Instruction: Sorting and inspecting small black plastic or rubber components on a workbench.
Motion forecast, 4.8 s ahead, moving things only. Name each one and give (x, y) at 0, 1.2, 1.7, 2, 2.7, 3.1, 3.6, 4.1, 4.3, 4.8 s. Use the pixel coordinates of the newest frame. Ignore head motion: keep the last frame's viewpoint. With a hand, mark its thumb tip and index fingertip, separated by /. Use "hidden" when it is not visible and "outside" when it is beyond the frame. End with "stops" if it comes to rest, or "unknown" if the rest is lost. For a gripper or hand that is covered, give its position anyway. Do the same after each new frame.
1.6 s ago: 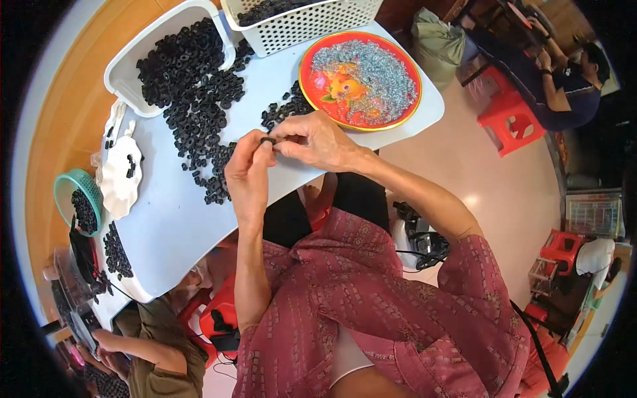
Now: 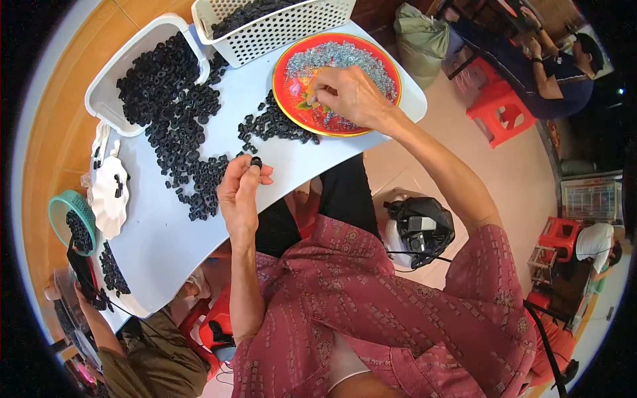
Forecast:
small black plastic insert: hidden hidden hidden hidden hidden hidden (242, 132) (244, 151) stops
tiny metal spring: hidden (255, 147) (251, 160) hidden hidden hidden hidden hidden hidden hidden
right hand: (321, 93)/(321, 92) (268, 148)/(263, 145) (261, 159)/(255, 157) (247, 119)/(240, 114) (251, 129)/(248, 124) (248, 120)/(244, 117) (249, 132)/(244, 127) (259, 155)/(250, 152) (260, 153)/(251, 148) (256, 150)/(253, 150)

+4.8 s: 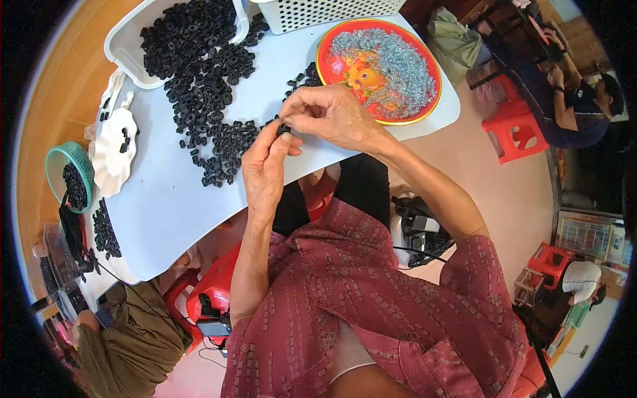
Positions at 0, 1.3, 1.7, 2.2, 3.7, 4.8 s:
right hand: (290, 121)/(287, 120) (301, 129)/(294, 128) (300, 128)/(294, 127) (300, 126)/(290, 118) (290, 140)/(284, 113) (289, 139)/(287, 120)

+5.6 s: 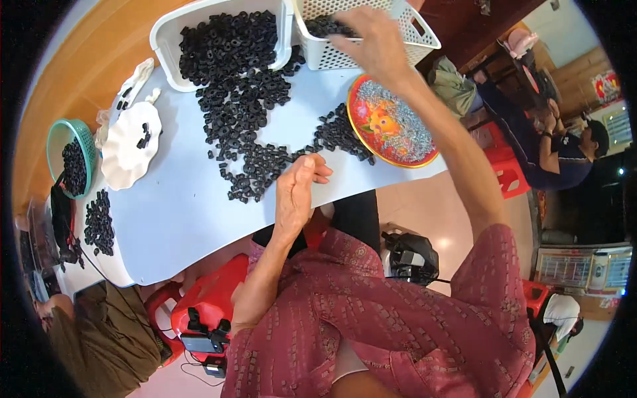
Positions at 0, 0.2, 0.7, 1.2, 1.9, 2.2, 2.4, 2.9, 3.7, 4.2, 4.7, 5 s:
black plastic ring piece: hidden hidden (277, 127) (302, 156) (305, 160) (310, 160) stops
small black plastic insert: hidden hidden hidden hidden hidden hidden hidden hidden hidden (318, 131) (312, 147) (311, 147)
left hand: (305, 159)/(322, 165) (304, 158)/(323, 165) (304, 160)/(317, 157) (296, 161)/(298, 151) (307, 163)/(307, 155) (311, 167)/(310, 155) (312, 164)/(311, 151) (315, 164)/(316, 152) (310, 163)/(311, 150) stops
right hand: (330, 44)/(336, 28) (274, 117)/(269, 105) (285, 127)/(280, 124) (311, 170)/(312, 158) (358, 105)/(358, 103) (358, 124)/(360, 121) (358, 121)/(361, 118) (321, 154)/(320, 149) (327, 113)/(328, 109) (322, 136)/(320, 128) (321, 148)/(313, 142) (320, 149)/(312, 144)

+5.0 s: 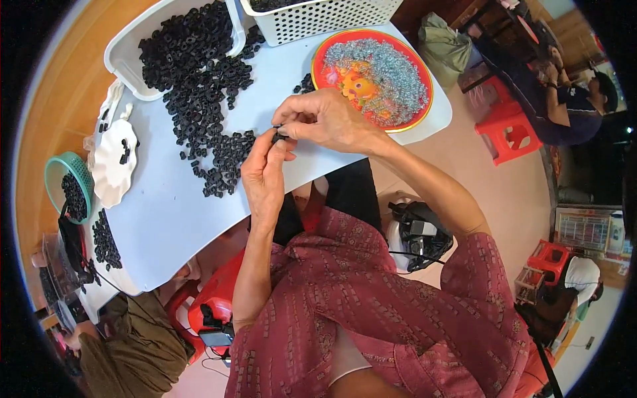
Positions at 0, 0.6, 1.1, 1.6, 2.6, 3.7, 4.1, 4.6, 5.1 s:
black plastic ring piece: (280, 137) (282, 139) (278, 139) (286, 140) (282, 133) (284, 134) (286, 137) (289, 139) (300, 54)
left hand: (280, 143)/(281, 127) (281, 145)/(283, 129) (279, 144)/(281, 131) (282, 145)/(288, 133) (277, 139)/(283, 131) (276, 141)/(281, 134) (273, 138)/(283, 134) (282, 135)/(288, 139) (271, 136)/(293, 136)
right hand: (288, 127)/(279, 124) (294, 133)/(283, 128) (289, 137)/(282, 131) (295, 137)/(287, 132) (292, 150)/(284, 123) (287, 154)/(286, 123) (289, 151)/(286, 125) (291, 153)/(287, 124) (302, 68)/(300, 42)

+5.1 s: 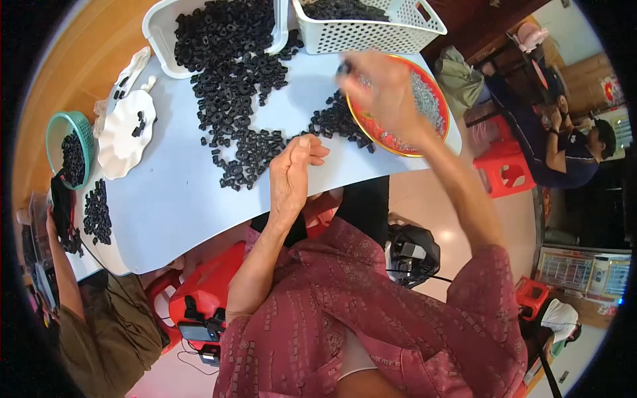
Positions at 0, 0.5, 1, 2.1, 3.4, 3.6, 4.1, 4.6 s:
black plastic ring piece: hidden hidden (282, 103) (305, 141) (309, 143) (314, 145) (312, 146) (302, 147)
left hand: (302, 139)/(319, 144) (304, 139)/(321, 143) (305, 140)/(317, 139) (302, 147)/(303, 135) (309, 148)/(310, 137) (313, 150)/(313, 139) (312, 150)/(312, 138) (299, 148)/(305, 140)
right hand: (343, 81)/(347, 56) (279, 87)/(275, 76) (292, 109)/(291, 101) (380, 96)/(379, 90) (322, 143)/(320, 142) (324, 140)/(320, 140) (319, 140)/(318, 142) (214, 274)/(226, 270)

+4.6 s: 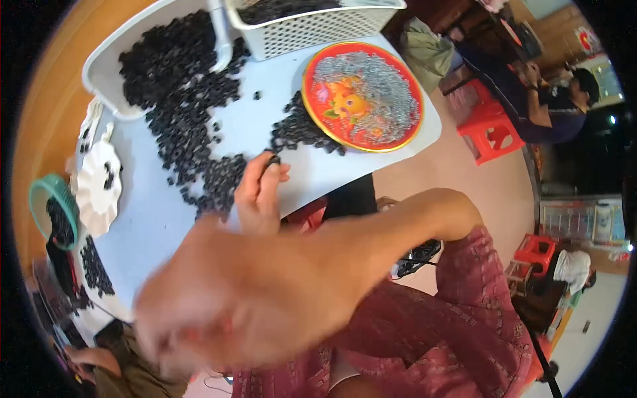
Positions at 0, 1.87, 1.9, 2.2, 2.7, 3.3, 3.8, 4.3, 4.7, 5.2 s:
black plastic ring piece: (273, 161) (278, 153) (278, 154) (281, 153) (281, 153) (283, 155) (281, 157) (282, 153) stops
right hand: (194, 340)/(207, 328) (290, 150)/(284, 148) (291, 150)/(284, 148) (296, 145)/(288, 139) (293, 149)/(286, 144) (297, 153)/(286, 148) (295, 154)/(287, 152) (298, 157)/(287, 143) (291, 166)/(282, 141) (286, 167)/(279, 141)

